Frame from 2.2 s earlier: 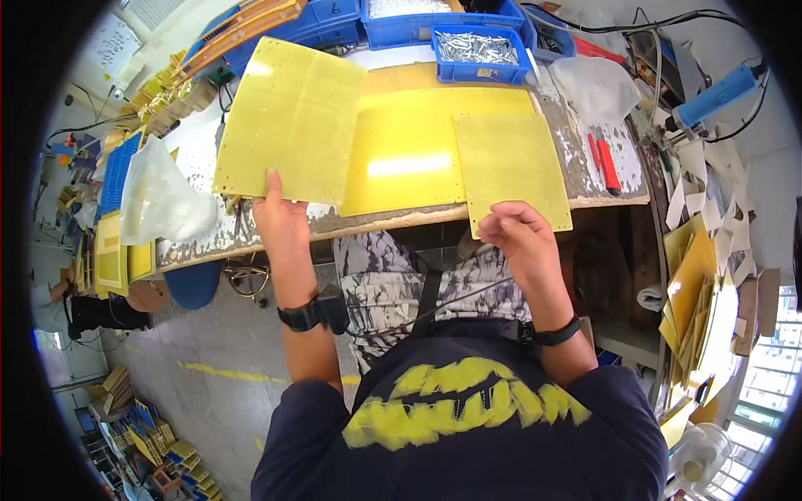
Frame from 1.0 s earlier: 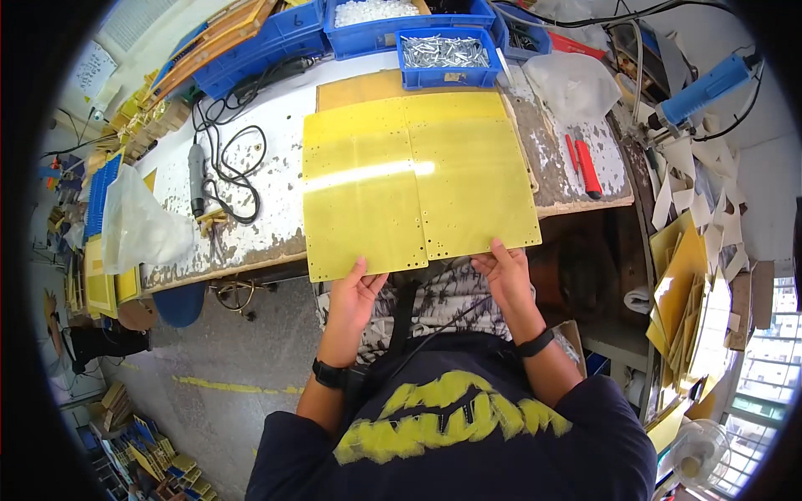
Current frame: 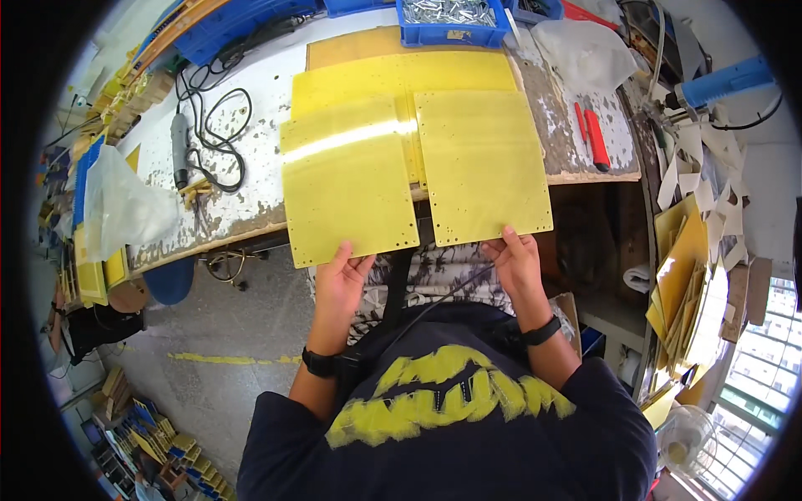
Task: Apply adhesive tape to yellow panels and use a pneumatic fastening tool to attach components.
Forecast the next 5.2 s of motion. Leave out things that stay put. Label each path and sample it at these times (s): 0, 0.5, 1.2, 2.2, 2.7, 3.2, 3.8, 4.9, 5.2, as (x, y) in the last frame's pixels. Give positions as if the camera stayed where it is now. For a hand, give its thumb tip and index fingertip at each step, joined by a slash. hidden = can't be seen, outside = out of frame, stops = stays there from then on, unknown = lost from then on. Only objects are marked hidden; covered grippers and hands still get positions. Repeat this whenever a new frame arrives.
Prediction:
yellow drilled panel: (482, 165) (482, 150) (490, 129) (484, 159) (478, 168) (477, 169) (478, 167) stops
left hand: (342, 242)/(347, 229) (333, 238)/(338, 224) (336, 237)/(340, 223) (353, 244)/(357, 228) (357, 245)/(360, 231) (356, 244)/(357, 229) (357, 243)/(360, 229) (366, 248)/(375, 237) (377, 259)/(384, 242)
right hand: (509, 225)/(499, 219) (506, 210)/(495, 202) (517, 196)/(503, 184) (518, 221)/(505, 210) (505, 227)/(496, 218) (504, 228)/(494, 218) (505, 228)/(496, 219) (504, 226)/(497, 216) (505, 236)/(494, 236)

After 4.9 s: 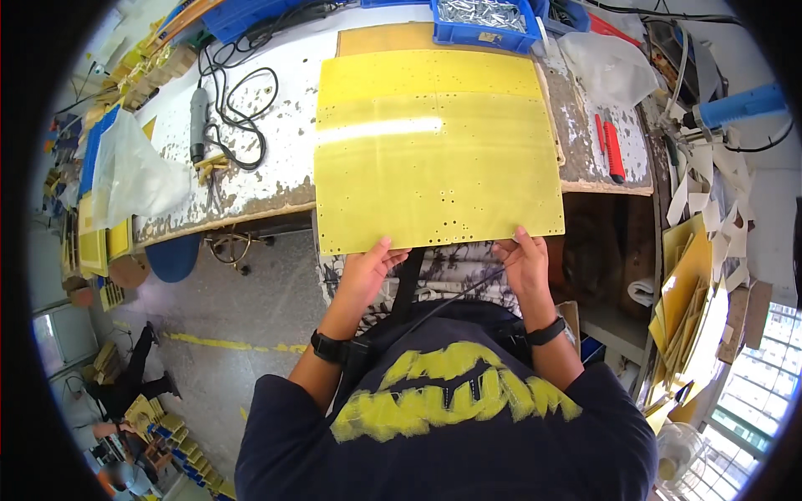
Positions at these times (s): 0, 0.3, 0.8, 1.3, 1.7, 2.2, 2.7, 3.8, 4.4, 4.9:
left hand: (385, 237)/(395, 227) (396, 249)/(403, 233) (381, 243)/(400, 237) (399, 241)/(410, 228) (397, 249)/(408, 234) (400, 252)/(411, 237) (401, 252)/(411, 237) (402, 250)/(411, 236) (407, 266)/(413, 253) (409, 248)/(412, 229)
right hand: (522, 228)/(516, 218) (523, 238)/(511, 237) (510, 252)/(497, 259) (505, 228)/(496, 215) (504, 234)/(496, 220) (507, 238)/(499, 223) (505, 239)/(497, 223) (504, 238)/(497, 221) (545, 266)/(540, 265) (506, 14)/(508, 1)

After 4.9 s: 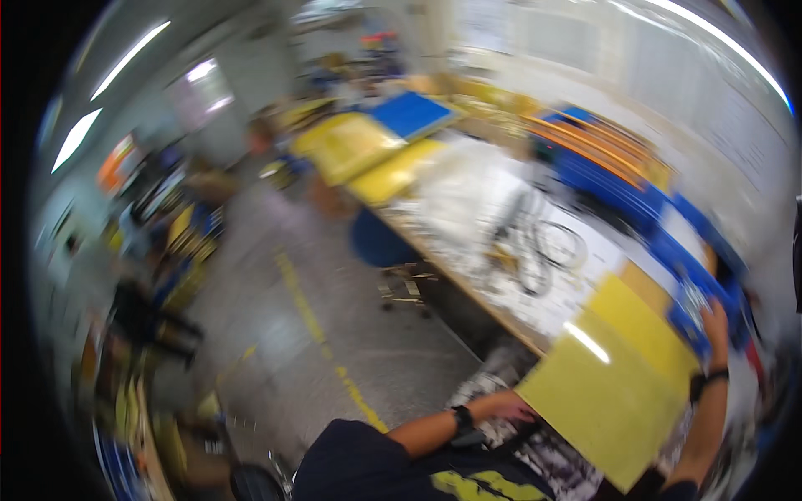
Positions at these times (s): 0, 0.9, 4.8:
left hand: (530, 421)/(543, 411) (503, 382)/(508, 381) (494, 382)/(498, 380)
right hand: (703, 309)/(710, 298) (691, 295)/(691, 294) unknown

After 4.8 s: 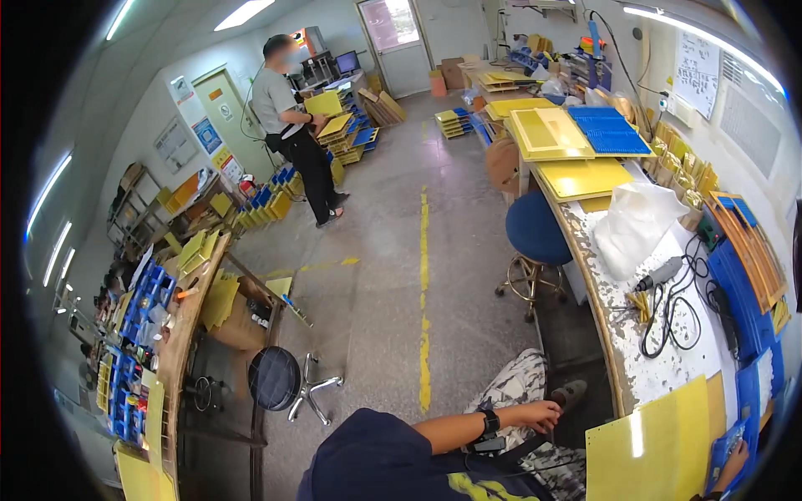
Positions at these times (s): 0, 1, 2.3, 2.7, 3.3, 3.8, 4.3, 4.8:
left hand: (557, 414)/(560, 415) (557, 414)/(560, 415) (556, 413)/(558, 414) (558, 412)/(560, 413) (544, 422)/(553, 420) outside outside outside

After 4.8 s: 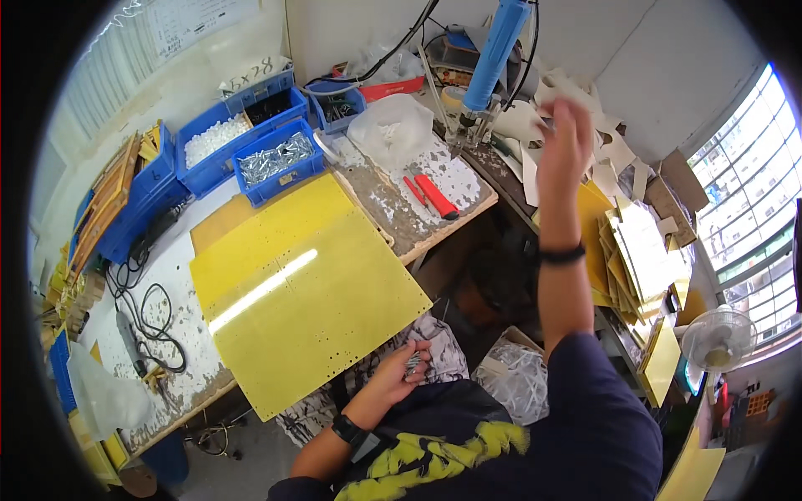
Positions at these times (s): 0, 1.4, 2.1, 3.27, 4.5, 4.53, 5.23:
blue pneumatic fastening tool: (496, 53) (518, 183) (525, 219) (531, 233) (513, 221) (514, 221) (505, 242)
left hand: (411, 342)/(425, 345) (397, 342)/(404, 343) (398, 337)/(405, 342) (408, 329)/(412, 333) (405, 335)/(408, 335) stops
right hand: (562, 109)/(556, 99) (520, 173)/(522, 128) (522, 249)/(507, 189) (516, 244)/(519, 199) (495, 230)/(497, 200) (494, 228)/(497, 200) (489, 246)/(497, 219)

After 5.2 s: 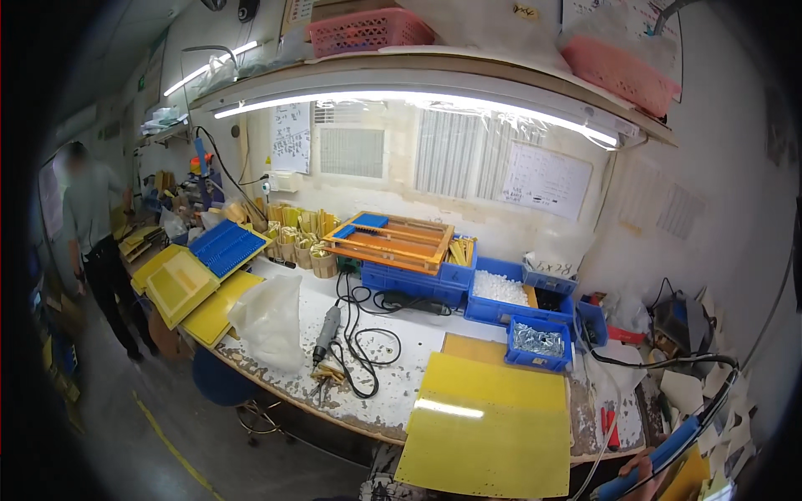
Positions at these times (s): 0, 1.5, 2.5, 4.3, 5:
blue pneumatic fastening tool: (650, 461) (669, 449) (662, 440) (674, 431) (651, 444)
left hand: outside (542, 498)/(542, 499) (553, 493)/(552, 495) (549, 494)/(549, 496) (519, 486)/(520, 489)
right hand: (645, 458)/(653, 448) (665, 447)/(682, 419) (648, 436)/(668, 416) (670, 426)/(684, 401) (643, 441)/(661, 412)

